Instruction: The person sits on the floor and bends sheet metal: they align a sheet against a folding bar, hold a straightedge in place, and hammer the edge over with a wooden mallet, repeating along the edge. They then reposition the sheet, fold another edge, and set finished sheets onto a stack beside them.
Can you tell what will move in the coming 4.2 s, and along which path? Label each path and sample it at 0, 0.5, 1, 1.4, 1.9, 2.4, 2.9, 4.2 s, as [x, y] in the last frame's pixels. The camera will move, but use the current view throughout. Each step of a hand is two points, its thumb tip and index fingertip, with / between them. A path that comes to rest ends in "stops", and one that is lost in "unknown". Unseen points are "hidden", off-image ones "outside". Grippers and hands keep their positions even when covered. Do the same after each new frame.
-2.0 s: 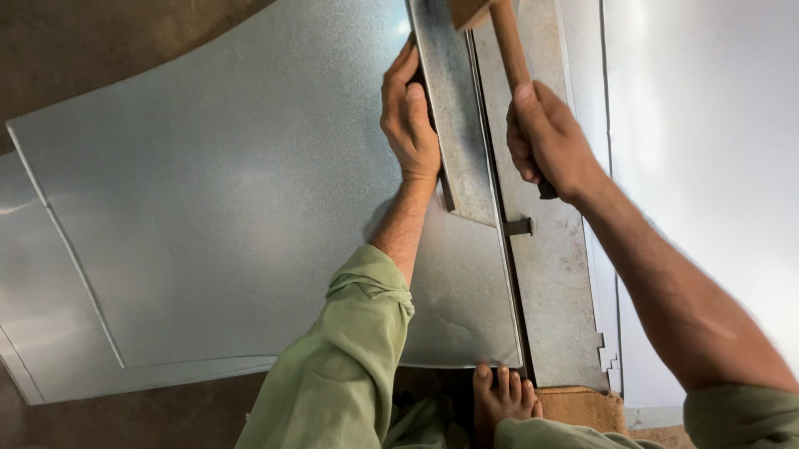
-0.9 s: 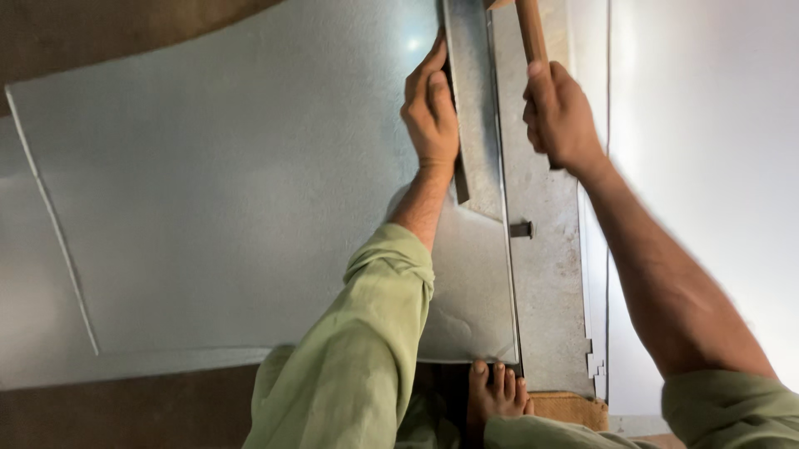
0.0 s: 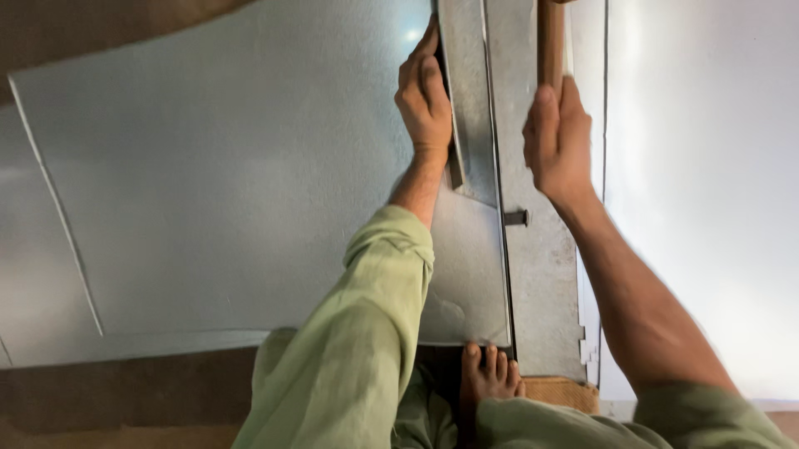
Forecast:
wooden mallet: [551, 17] outside [595, 9] [553, 78] [595, 125] [575, 150] outside [608, 279]
angled metal straightedge: [468, 87] [469, 76] [467, 72] [467, 73] [470, 82] [477, 96] [474, 81] [677, 375]
galvanized metal sheet: [262, 162] [262, 162] [262, 162] [262, 162] [262, 162] [262, 162] [262, 162] [263, 181]
left hand: [429, 61]/[435, 30] [436, 54]/[439, 24] [436, 52]/[441, 20] [435, 50]/[441, 14] [441, 46]/[441, 17] [446, 54]/[446, 31] [445, 50]/[427, 14] [337, 305]/[338, 291]
right hand: [539, 83]/[532, 113] [552, 57]/[538, 92] [561, 129]/[547, 157] [555, 176]/[543, 200] [568, 214]/[552, 237] [556, 233]/[545, 253] [612, 120]/[592, 158] [646, 398]/[656, 390]

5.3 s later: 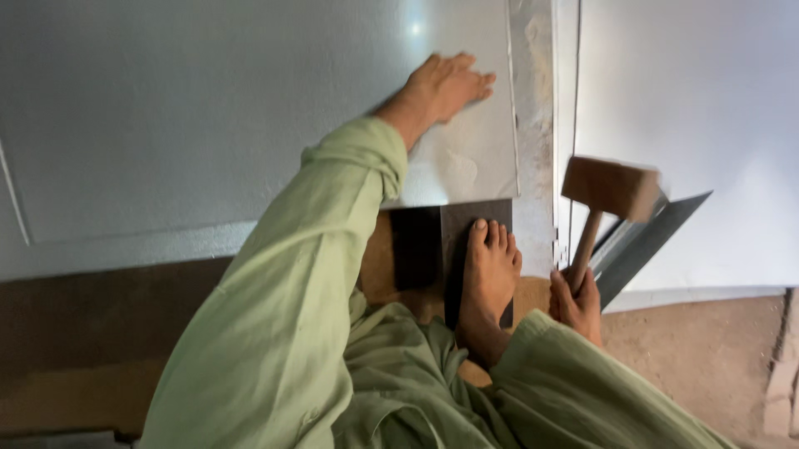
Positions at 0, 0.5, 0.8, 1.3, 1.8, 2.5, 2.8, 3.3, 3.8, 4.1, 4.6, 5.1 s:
wooden mallet: [603, 202] [541, 184] [549, 197] [503, 196] [498, 198] [558, 244] stops
angled metal straightedge: [649, 243] [649, 243] [649, 243] [649, 243] [649, 243] [649, 243] [649, 243] [627, 249] [682, 140] [463, 27] [409, 83] [494, 86]
galvanized metal sheet: [256, 94] [267, 120] [267, 120] [267, 120] [267, 120] [269, 41] outside outside [305, 22] [294, 3] outside outside
left hand: [441, 112]/[493, 86] [466, 109]/[496, 95] [473, 109]/[498, 96] [481, 107]/[505, 91] [471, 104]/[497, 93] [334, 165]/[336, 155] [379, 88]/[366, 46] [395, 61]/[388, 32] [493, 121]/[477, 88] [418, 19]/[454, 28] [384, 84]/[348, 43] [475, 90]/[466, 44]
right hand: [556, 273]/[564, 279] [540, 259]/[555, 265] [540, 258]/[554, 258] [527, 259]/[543, 263] [527, 256]/[541, 257] [479, 246]/[483, 223] [538, 270]/[545, 266] [582, 281]/[617, 291] [632, 210]/[620, 227] [506, 126]/[518, 112] [509, 140]/[518, 111] [501, 164]/[511, 138]

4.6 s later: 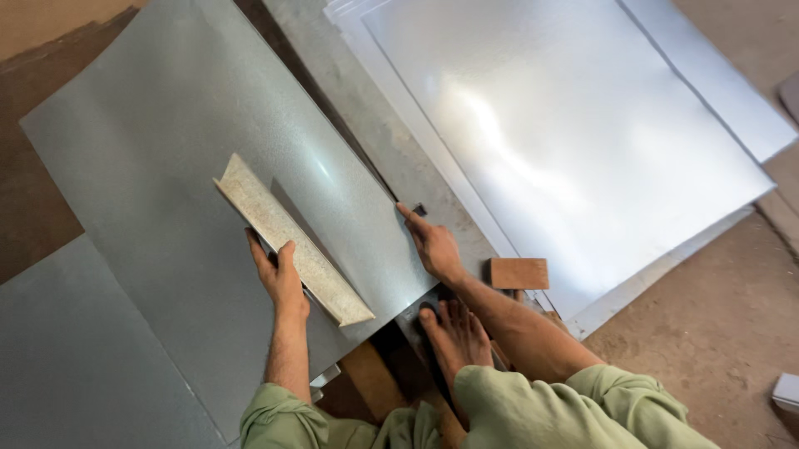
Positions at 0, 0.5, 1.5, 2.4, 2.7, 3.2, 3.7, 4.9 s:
wooden mallet: [518, 278] [518, 278] [484, 224] [482, 281] [520, 245] [477, 255] [497, 276] [447, 202]
angled metal straightedge: [293, 241] [368, 200] [386, 222] [390, 204] [395, 205] [402, 212] [424, 239] [389, 219]
galvanized metal sheet: [218, 187] [214, 196] [261, 255] stops
left hand: [287, 245]/[251, 231] [366, 205]/[338, 181] [401, 210]/[366, 196] [403, 200]/[381, 183] [406, 199]/[383, 183] [404, 196]/[385, 186] [411, 198]/[390, 187] [363, 220]/[361, 203]
right hand: [409, 226]/[402, 203] [413, 247]/[411, 223] [497, 293]/[503, 273] [514, 345]/[510, 318] [528, 316]/[531, 289] [515, 315]/[510, 287] [527, 334]/[521, 304] [474, 257]/[468, 233]

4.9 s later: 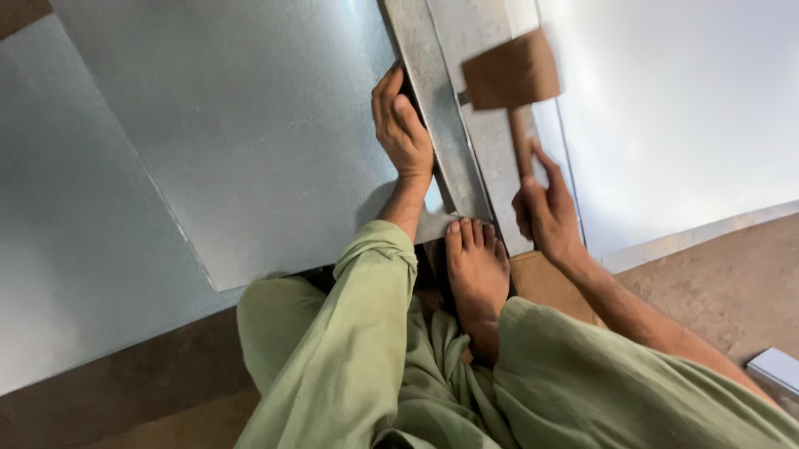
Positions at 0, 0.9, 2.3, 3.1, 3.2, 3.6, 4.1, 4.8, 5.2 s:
wooden mallet: [513, 94] outside [533, 93] [549, 49] [566, 20] [511, 1] outside outside outside
angled metal straightedge: [437, 106] [431, 98] [440, 99] [435, 95] [435, 93] outside outside outside outside
left hand: [399, 96]/[400, 69] [398, 97]/[400, 67] [406, 96]/[405, 65] [414, 92]/[398, 57] [419, 96]/[399, 59] outside outside outside outside
right hand: [528, 180]/[528, 145] [498, 66]/[503, 22] [547, 187]/[551, 151] [562, 147]/[559, 117] [562, 130]/[558, 102] [524, 101]/[525, 67] [522, 66]/[537, 20] outside outside

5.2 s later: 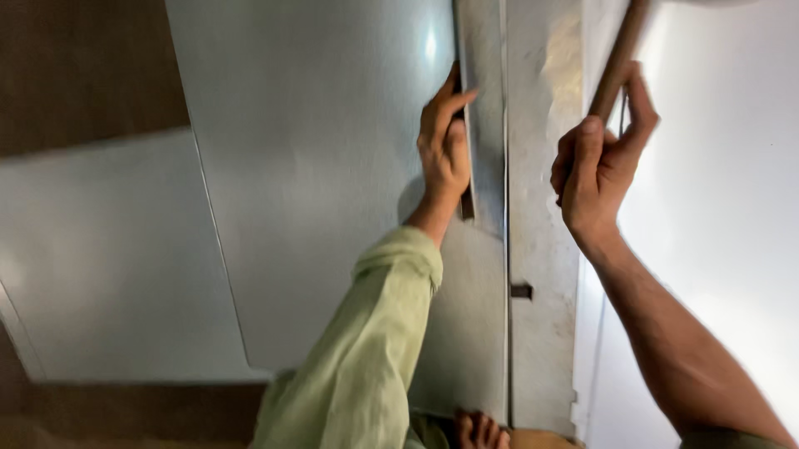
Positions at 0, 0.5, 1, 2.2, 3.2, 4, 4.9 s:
wooden mallet: [634, 19] [611, 57] [601, 129] [551, 150] [599, 156] outside outside
angled metal straightedge: [484, 112] [487, 99] [484, 109] hidden [483, 4] outside outside
right hand: [577, 111]/[599, 70] [579, 171]/[597, 123] [574, 230]/[593, 190] [574, 237]/[586, 197] [577, 243]/[591, 223] outside outside

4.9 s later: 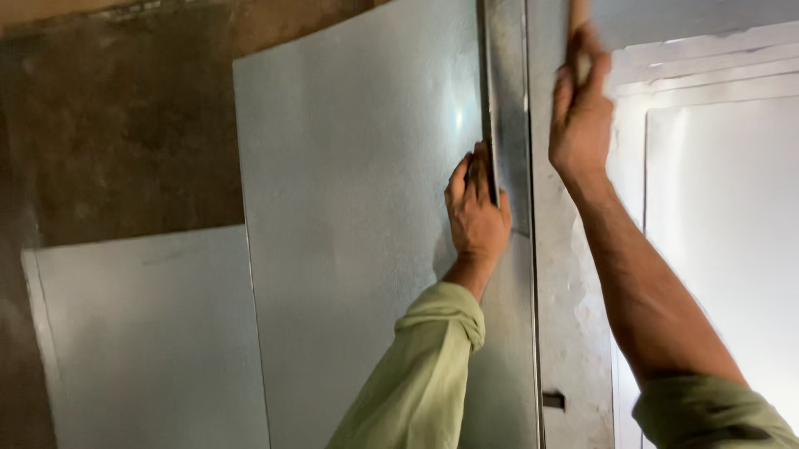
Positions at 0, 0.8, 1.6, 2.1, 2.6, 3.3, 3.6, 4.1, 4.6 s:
wooden mallet: [579, 12] [551, 89] [550, 107] [563, 127] [665, 435] stops
angled metal straightedge: [508, 106] [508, 115] [508, 128] [499, 134] [499, 156] [305, 334] [330, 320] [396, 283] [360, 365]
galvanized metal sheet: [381, 224] [381, 224] [381, 224] [381, 224] [381, 224] [423, 213] [482, 196] [453, 174] [351, 252]
left hand: [500, 189]/[479, 148] [501, 188]/[481, 146] [499, 187]/[483, 145] [491, 180]/[471, 145] [478, 178]/[468, 146] [302, 370]/[303, 361] [325, 357]/[326, 342] [386, 337]/[378, 319] [386, 415]/[367, 401]
right hand: [578, 58]/[598, 18] [569, 189]/[580, 152] [592, 193]/[601, 158] [581, 228]/[579, 205] outside outside/[460, 444] outside outside/[575, 418] [550, 447]/[558, 413]

